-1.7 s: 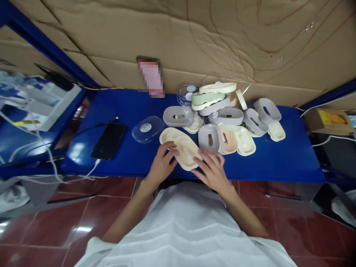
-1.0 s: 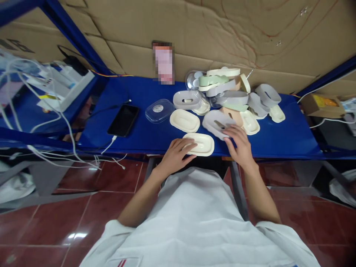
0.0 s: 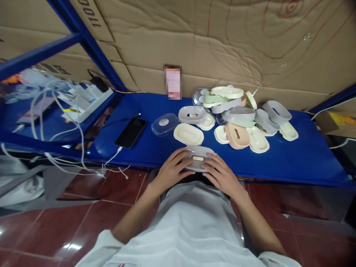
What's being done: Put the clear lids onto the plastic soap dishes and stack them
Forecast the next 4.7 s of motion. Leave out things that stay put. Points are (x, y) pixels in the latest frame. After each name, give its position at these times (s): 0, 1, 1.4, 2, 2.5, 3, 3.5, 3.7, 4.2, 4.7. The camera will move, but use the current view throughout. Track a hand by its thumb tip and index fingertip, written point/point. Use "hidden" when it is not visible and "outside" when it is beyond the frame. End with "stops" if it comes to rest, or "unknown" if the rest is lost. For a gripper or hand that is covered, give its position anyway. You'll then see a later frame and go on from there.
grey slotted soap dish: (198, 158) (201, 159) (199, 158) (305, 162) (306, 155) stops
clear lid with sticker: (165, 124) (199, 155) (199, 155) (306, 160) (308, 153) stops
cream soap dish base: (189, 134) (189, 134) (189, 134) (191, 142) (200, 152) (202, 163) hidden hidden hidden hidden
peach slotted soap dish: (237, 135) (237, 135) (237, 135) (237, 135) (236, 134) (203, 150) (201, 152) (202, 152) (199, 153) (198, 152)
clear lid with sticker: hidden hidden hidden hidden hidden (229, 121) (229, 121) (229, 121) (199, 148) (198, 149)
left hand: (194, 173)/(195, 162) (193, 168)/(199, 156) (193, 169)/(199, 159) (182, 150)/(189, 146) (193, 163)/(197, 162) (190, 161)/(197, 151) (192, 161)/(195, 157) (192, 161)/(195, 158) (191, 161)/(192, 144) (190, 161)/(191, 150)
right hand: (205, 175)/(200, 167) (206, 171)/(205, 155) (207, 172)/(206, 156) (293, 167)/(323, 162) (233, 150)/(237, 137) (217, 167)/(208, 158) (221, 138)/(225, 126) (219, 126)/(225, 115) (213, 165)/(207, 150) (208, 166)/(202, 149)

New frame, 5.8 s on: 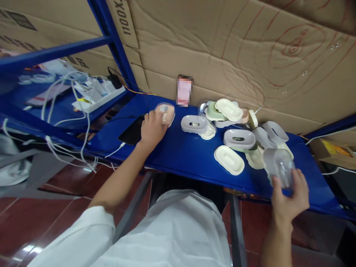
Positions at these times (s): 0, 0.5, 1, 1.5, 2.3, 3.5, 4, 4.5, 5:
grey slotted soap dish: (278, 168) (178, 146) (156, 131) stops
clear lid with sticker: (280, 166) (178, 143) (156, 128) stops
cream soap dish base: (229, 159) (229, 159) (229, 160) (205, 162) (196, 167) hidden hidden hidden hidden
grey slotted soap dish: (239, 139) (239, 139) (239, 139) (239, 139) (203, 154) (194, 156) (192, 156) (194, 157) (196, 160)
clear lid with sticker: hidden hidden hidden hidden hidden (214, 130) (205, 146) (194, 154) (195, 157)
left hand: (166, 124)/(162, 115) (173, 159)/(173, 148) (161, 142)/(157, 127) (195, 172)/(197, 165) (188, 167)/(194, 159) (187, 165)/(188, 161) (187, 164)/(186, 146) (187, 167)/(188, 153) (189, 170)/(191, 153)
right hand: (272, 175)/(294, 168) (175, 160)/(179, 140) (211, 160)/(210, 149) (215, 166)/(210, 156) (203, 170)/(199, 161) (207, 131)/(212, 124) (216, 162)/(215, 152) (204, 172)/(200, 160) (205, 172)/(207, 159)

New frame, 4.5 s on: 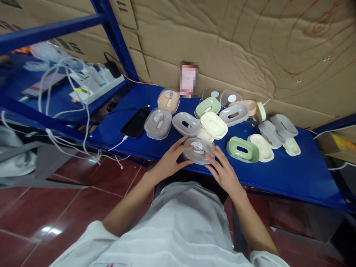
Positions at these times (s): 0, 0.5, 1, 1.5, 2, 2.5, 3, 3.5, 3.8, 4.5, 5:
grey slotted soap dish: (199, 152) (200, 154) (200, 154) (160, 97) (169, 93) stops
clear lid with sticker: (199, 148) (200, 151) (200, 151) (159, 92) (168, 90) stops
grey slotted soap dish: (186, 124) (186, 124) (186, 124) (186, 124) (186, 124) (187, 126) (186, 155) (208, 148) (203, 155) (199, 155) (199, 153)
cream soap dish base: (214, 125) (214, 125) (214, 125) (214, 125) (214, 125) (215, 124) (216, 150) (212, 162) hidden hidden hidden
clear lid with sticker: (231, 99) (231, 99) (231, 99) (231, 99) (231, 99) (231, 99) (231, 99) (231, 99) (231, 99) (229, 101) (206, 138)
left hand: (191, 162)/(193, 147) (193, 164)/(196, 147) (195, 164)/(197, 147) (165, 113)/(146, 97) (175, 104)/(160, 86) (187, 142)/(198, 139) (185, 168)/(194, 164) (209, 164)/(216, 160) (195, 167)/(200, 162) (191, 167)/(195, 164) (193, 163)/(191, 148)
right hand: (209, 167)/(206, 154) (210, 167)/(213, 154) (209, 167)/(211, 153) (211, 165)/(214, 149) (211, 164)/(208, 154) (215, 147)/(214, 134) (223, 169)/(220, 160) (212, 172)/(214, 156) (213, 171)/(209, 158) (223, 110)/(222, 111) (218, 142)/(214, 143)

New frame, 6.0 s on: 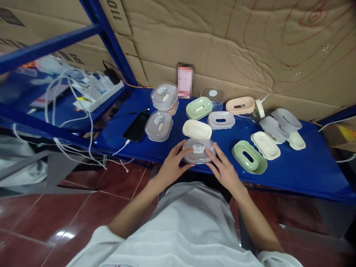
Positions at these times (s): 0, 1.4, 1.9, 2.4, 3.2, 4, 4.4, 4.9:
grey slotted soap dish: (198, 152) (155, 121) stops
clear lid with sticker: (198, 148) (154, 117) stops
cream soap dish base: (197, 130) (201, 146) (195, 148) hidden hidden hidden hidden hidden
green slotted soap dish: (199, 108) (205, 121) (210, 117) (198, 150) (201, 153) (194, 146) (193, 148) (192, 152)
clear lid with sticker: hidden (210, 105) (210, 105) (210, 105) (210, 105) (210, 105) (209, 107) (211, 152)
left hand: (193, 165)/(193, 151) (192, 158)/(194, 154) (182, 159)/(188, 156) (185, 162)/(192, 152) (191, 165)/(193, 157) (187, 158)/(187, 154) (185, 160)/(186, 157) (189, 164)/(187, 151)
right hand: (209, 165)/(208, 150) (202, 129)/(199, 123) (205, 126)/(202, 118) (192, 166)/(187, 156) (275, 153)/(264, 150) (236, 144)/(231, 134) (215, 111)/(212, 112) (220, 145)/(218, 136)

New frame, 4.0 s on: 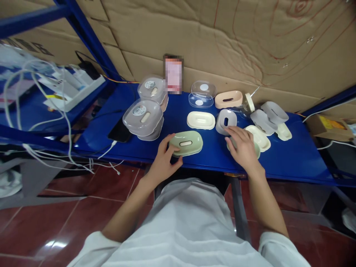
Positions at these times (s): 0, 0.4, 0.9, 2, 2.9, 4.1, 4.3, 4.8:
green slotted soap dish: (186, 143) (186, 145) (186, 149) (183, 153) (180, 113) (178, 108) stops
clear lid with sticker: (201, 100) (201, 102) (205, 148) (185, 148) (179, 109) (178, 105) stops
cream soap dish base: (201, 120) (201, 120) (201, 120) (201, 120) (207, 129) (194, 155) (192, 154) hidden
grey slotted soap dish: (226, 122) (226, 122) (226, 122) (226, 122) (226, 122) (192, 143) stops
left hand: (180, 156)/(180, 152) (178, 158)/(179, 155) (183, 162)/(180, 149) (184, 164)/(181, 142) (190, 129)/(182, 111) (185, 155)/(189, 149) (184, 156)/(187, 152) (184, 155)/(188, 152)
right hand: (228, 139)/(223, 129) (207, 106)/(204, 108) (213, 141)/(211, 132) (184, 154)/(179, 139) (206, 149)/(201, 136) (201, 159)/(192, 151) (200, 158)/(191, 153) (207, 94)/(207, 83)

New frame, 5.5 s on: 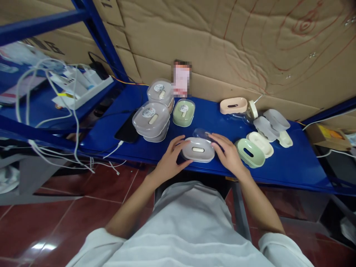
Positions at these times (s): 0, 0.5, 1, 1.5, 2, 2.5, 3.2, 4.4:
grey slotted soap dish: (198, 150) (197, 150) (186, 152) (180, 134) stops
clear lid with sticker: (204, 139) (197, 147) (187, 149) (181, 131) stops
green slotted soap dish: (250, 154) (250, 154) (246, 150) (218, 148) (211, 149) (227, 143) (227, 140) (220, 133)
cream soap dish base: (261, 144) (261, 144) (261, 144) (261, 144) (235, 147) (240, 153) hidden hidden
grey slotted soap dish: (265, 129) (265, 129) (265, 129) (265, 129) (265, 129) (267, 127) (268, 125) (227, 121)
left hand: (191, 160)/(191, 142) (190, 159)/(191, 144) (181, 168)/(187, 160) (192, 154)/(199, 143) (203, 163)/(208, 159) (218, 153)/(223, 150) (218, 148)/(221, 146) (211, 148)/(215, 142)
right hand: (213, 145)/(207, 135) (202, 161)/(194, 151) (242, 158)/(246, 145) (240, 153)/(240, 140) (238, 160)/(234, 149) (259, 140)/(261, 129) (246, 134)/(248, 123) (231, 132)/(226, 123)

